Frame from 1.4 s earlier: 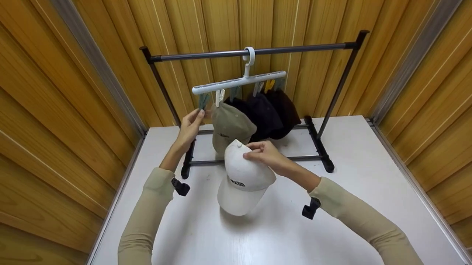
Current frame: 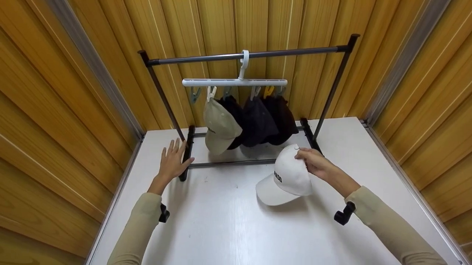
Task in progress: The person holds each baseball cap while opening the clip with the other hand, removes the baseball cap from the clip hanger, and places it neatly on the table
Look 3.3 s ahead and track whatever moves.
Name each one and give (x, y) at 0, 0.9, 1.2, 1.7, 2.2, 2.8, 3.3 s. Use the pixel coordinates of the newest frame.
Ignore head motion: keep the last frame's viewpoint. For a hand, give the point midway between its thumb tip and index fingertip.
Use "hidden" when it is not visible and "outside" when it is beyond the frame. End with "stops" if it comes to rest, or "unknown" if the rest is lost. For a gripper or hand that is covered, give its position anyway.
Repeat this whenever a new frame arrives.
white baseball cap: (287, 177) (301, 177) (311, 173) (316, 174) stops
left hand: (193, 151) (193, 157) (196, 159) (201, 159) (207, 143) (214, 100) (216, 87)
right hand: (297, 157) (321, 164) (331, 157) (338, 156) (341, 152) (333, 140) (321, 142)

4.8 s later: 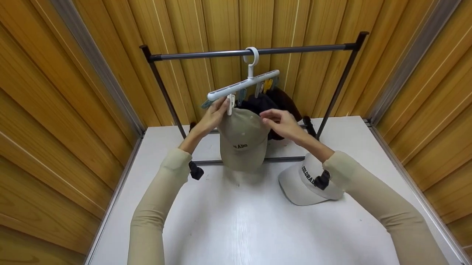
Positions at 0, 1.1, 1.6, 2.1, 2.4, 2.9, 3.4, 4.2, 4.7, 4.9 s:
beige baseball cap: (243, 139) (240, 141) (240, 143) (241, 143) (242, 144) (242, 146) (254, 157) (277, 166) (284, 168) (283, 166)
white clip hanger: (250, 82) (250, 81) (251, 81) (251, 81) (251, 81) (251, 81) (249, 81) (246, 80) (242, 77) (242, 77)
left hand: (235, 98) (233, 100) (233, 101) (232, 102) (232, 101) (233, 101) (232, 103) (220, 108) (213, 121) (210, 130)
right hand: (265, 121) (241, 116) (240, 120) (239, 119) (239, 122) (242, 125) (252, 136) (281, 143) (291, 145) (291, 145)

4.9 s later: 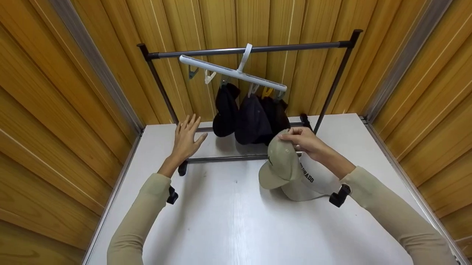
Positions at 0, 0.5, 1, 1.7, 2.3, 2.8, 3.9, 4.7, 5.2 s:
beige baseball cap: (280, 162) (281, 170) (284, 168) (289, 173) (295, 172) (296, 173) (289, 177) stops
black cap with white logo: (226, 111) (226, 111) (226, 111) (226, 111) (226, 111) (226, 111) (226, 111) (226, 111) (229, 122)
left hand: (208, 127) (207, 141) (207, 142) (207, 144) (206, 142) (206, 142) (212, 123) (228, 90) (232, 89)
right hand: (287, 141) (288, 147) (296, 155) (312, 160) (319, 156) (322, 157) (304, 139) (263, 131) (254, 125)

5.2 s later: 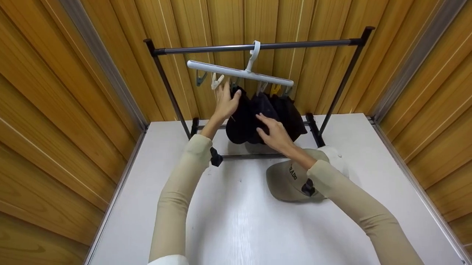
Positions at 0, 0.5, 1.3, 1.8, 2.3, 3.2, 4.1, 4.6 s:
black cap with white logo: (240, 119) (242, 125) (243, 131) (243, 135) (248, 147) (260, 161) (275, 167) (281, 171)
left hand: (238, 86) (240, 84) (246, 88) (247, 87) (246, 91) (224, 109) (184, 134) (189, 138)
right hand: (261, 124) (257, 113) (253, 109) (247, 119) (246, 127) (261, 133) (283, 147) (297, 158)

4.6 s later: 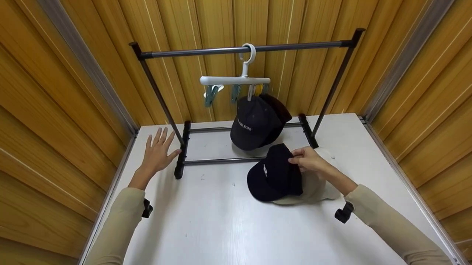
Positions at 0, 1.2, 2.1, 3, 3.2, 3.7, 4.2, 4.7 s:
dark navy lettered cap: (253, 123) (253, 123) (253, 123) (249, 118) (251, 116) (246, 119) (247, 125) (245, 130)
left hand: (181, 143) (188, 149) (205, 137) (253, 92) (256, 91) stops
right hand: (291, 162) (310, 174) (314, 148) (274, 114) (269, 110) (263, 108) (258, 116) (254, 119)

